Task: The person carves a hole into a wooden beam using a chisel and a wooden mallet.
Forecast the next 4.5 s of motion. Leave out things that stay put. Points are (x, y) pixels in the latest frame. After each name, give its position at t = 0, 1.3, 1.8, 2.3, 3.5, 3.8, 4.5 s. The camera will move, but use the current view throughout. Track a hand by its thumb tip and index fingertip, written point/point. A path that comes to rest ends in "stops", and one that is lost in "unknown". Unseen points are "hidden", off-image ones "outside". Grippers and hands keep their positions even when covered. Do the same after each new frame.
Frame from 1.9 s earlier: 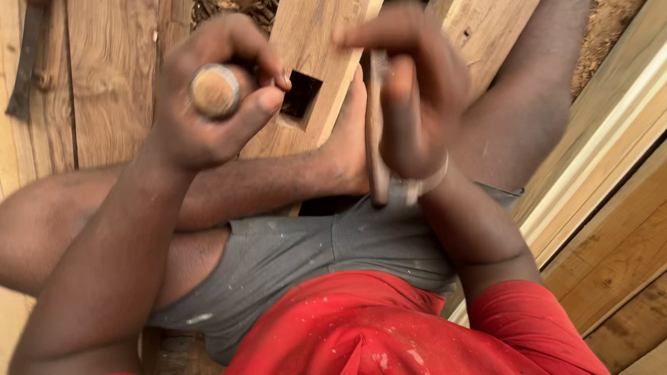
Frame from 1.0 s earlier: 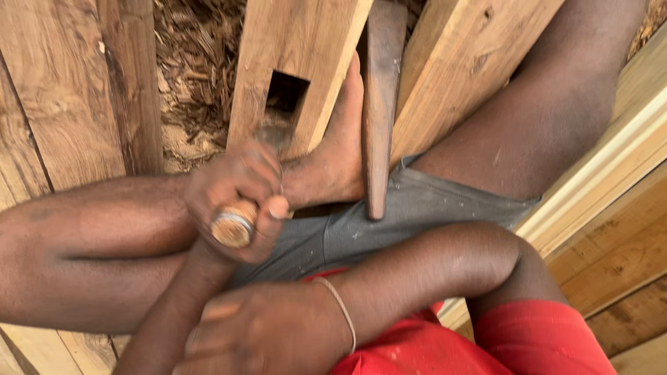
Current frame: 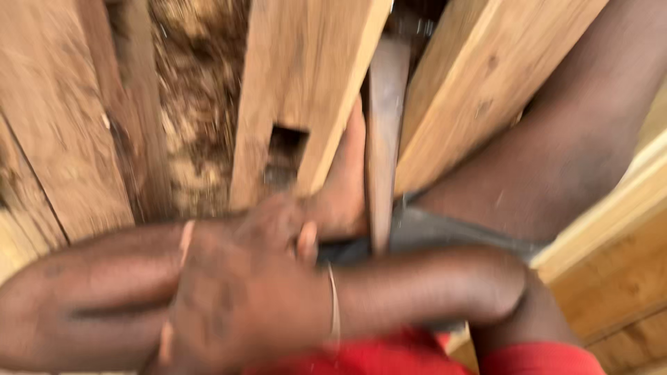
wooden-handled chisel with metal ring: (281, 187) (270, 190) (274, 179) (278, 203) (280, 187) (285, 174) hidden
left hand: (311, 239)/(299, 236) (289, 228)/(295, 210) (303, 231)/(294, 218) (308, 249)/(298, 237) (321, 225)/(307, 217) (315, 227)/(302, 221) (319, 237)/(306, 231)
right hand: (212, 278)/(219, 272) (211, 240)/(224, 235) (209, 270)/(217, 252) (261, 217)/(283, 230) (250, 254)/(259, 262) (293, 192)/(279, 213) (219, 222)/(238, 232)

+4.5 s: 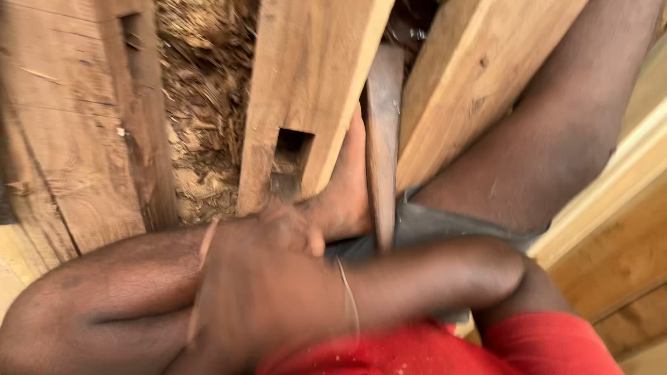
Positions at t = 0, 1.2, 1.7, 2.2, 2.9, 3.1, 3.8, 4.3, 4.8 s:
wooden-handled chisel with metal ring: hidden (286, 174) (248, 287) outside (262, 284) (268, 288) hidden hidden hidden
left hand: (317, 226)/(303, 222) (316, 205)/(306, 208) (256, 338)/(242, 339) (194, 353)/(174, 357) (314, 265)/(300, 269) (324, 271)/(296, 272) (323, 236)/(312, 230) (318, 230)/(316, 219) (324, 279)/(325, 273)
right hand: (216, 221)/(236, 230) (225, 244)/(239, 237) (291, 252)/(294, 228) (257, 249)/(239, 171) (388, 325)/(375, 324) unknown

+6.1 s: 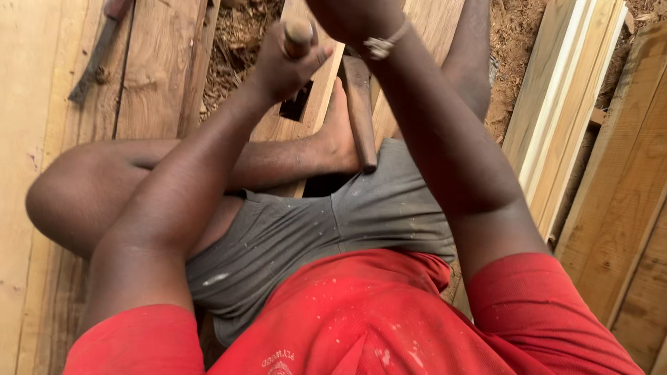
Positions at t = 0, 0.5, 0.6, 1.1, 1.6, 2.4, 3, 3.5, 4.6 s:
wooden-handled chisel with metal ring: (296, 47) (315, 55) (318, 56) hidden hidden hidden hidden hidden hidden
left hand: (328, 46)/(315, 53) (337, 81)/(336, 41) (334, 70)/(330, 61) (325, 61)/(325, 48) (331, 71)/(334, 50) (325, 63)/(329, 44) (329, 51)/(334, 31) (325, 67)/(330, 37) (312, 87)/(318, 66)

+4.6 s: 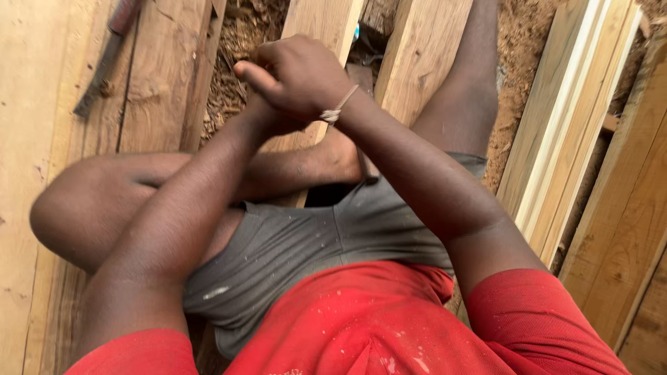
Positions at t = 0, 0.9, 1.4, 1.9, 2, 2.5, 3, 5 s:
wooden-handled chisel with metal ring: hidden hidden hidden hidden hidden (292, 65) (274, 40) hidden
left hand: (311, 99)/(317, 78) (301, 97)/(302, 88) (309, 99)/(306, 93) (305, 88)/(299, 89) (310, 86)/(304, 84) (319, 70)/(311, 57) (310, 43)/(283, 44) (320, 90)/(322, 68)
right hand: (242, 74)/(274, 79) (236, 67)/(268, 76) (236, 59)/(270, 68) (242, 67)/(273, 68) (246, 59)/(273, 62) (319, 24)/(309, 21) (312, 107)/(301, 66) unknown

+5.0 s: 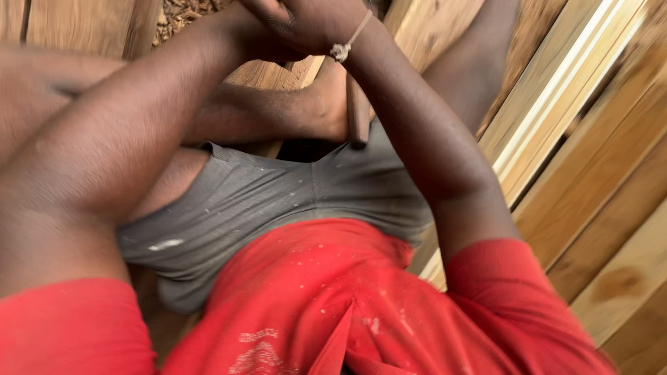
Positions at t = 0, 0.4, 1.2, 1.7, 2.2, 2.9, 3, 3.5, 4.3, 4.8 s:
wooden-handled chisel with metal ring: hidden hidden hidden hidden hidden outside outside (302, 39) (270, 35) (260, 15)
left hand: (327, 40)/(334, 12) (328, 46)/(335, 20) (320, 41)/(326, 20) (312, 48)/(314, 31) (298, 64)/(302, 44) outside outside (341, 44)/(327, 34) (331, 32)/(324, 17) (347, 46)/(341, 37)

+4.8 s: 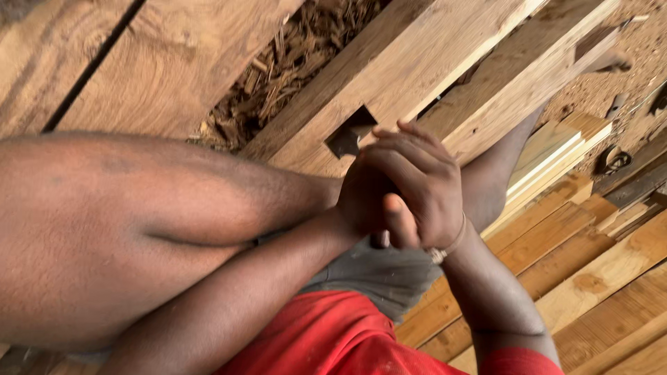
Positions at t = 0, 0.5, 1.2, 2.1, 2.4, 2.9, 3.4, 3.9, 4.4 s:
wooden-handled chisel with metal ring: (356, 140) (358, 143) (358, 143) (380, 172) (357, 136) (381, 143) (406, 184) (360, 132) (354, 150)
left hand: (425, 189)/(416, 168) (418, 186)/(409, 167) (409, 179)/(410, 158) (408, 170)/(387, 168) (389, 132)/(368, 142) (424, 131)/(397, 144) (469, 210)/(439, 196) (445, 186)/(433, 163) (441, 188)/(424, 172)
right hand: (388, 202)/(371, 156) (381, 198)/(366, 151) (392, 189)/(377, 156) (537, 235)/(488, 194) (516, 204)/(475, 180) (503, 176)/(470, 164) (648, 308)/(593, 201) (369, 149)/(383, 129) (372, 154)/(383, 132)

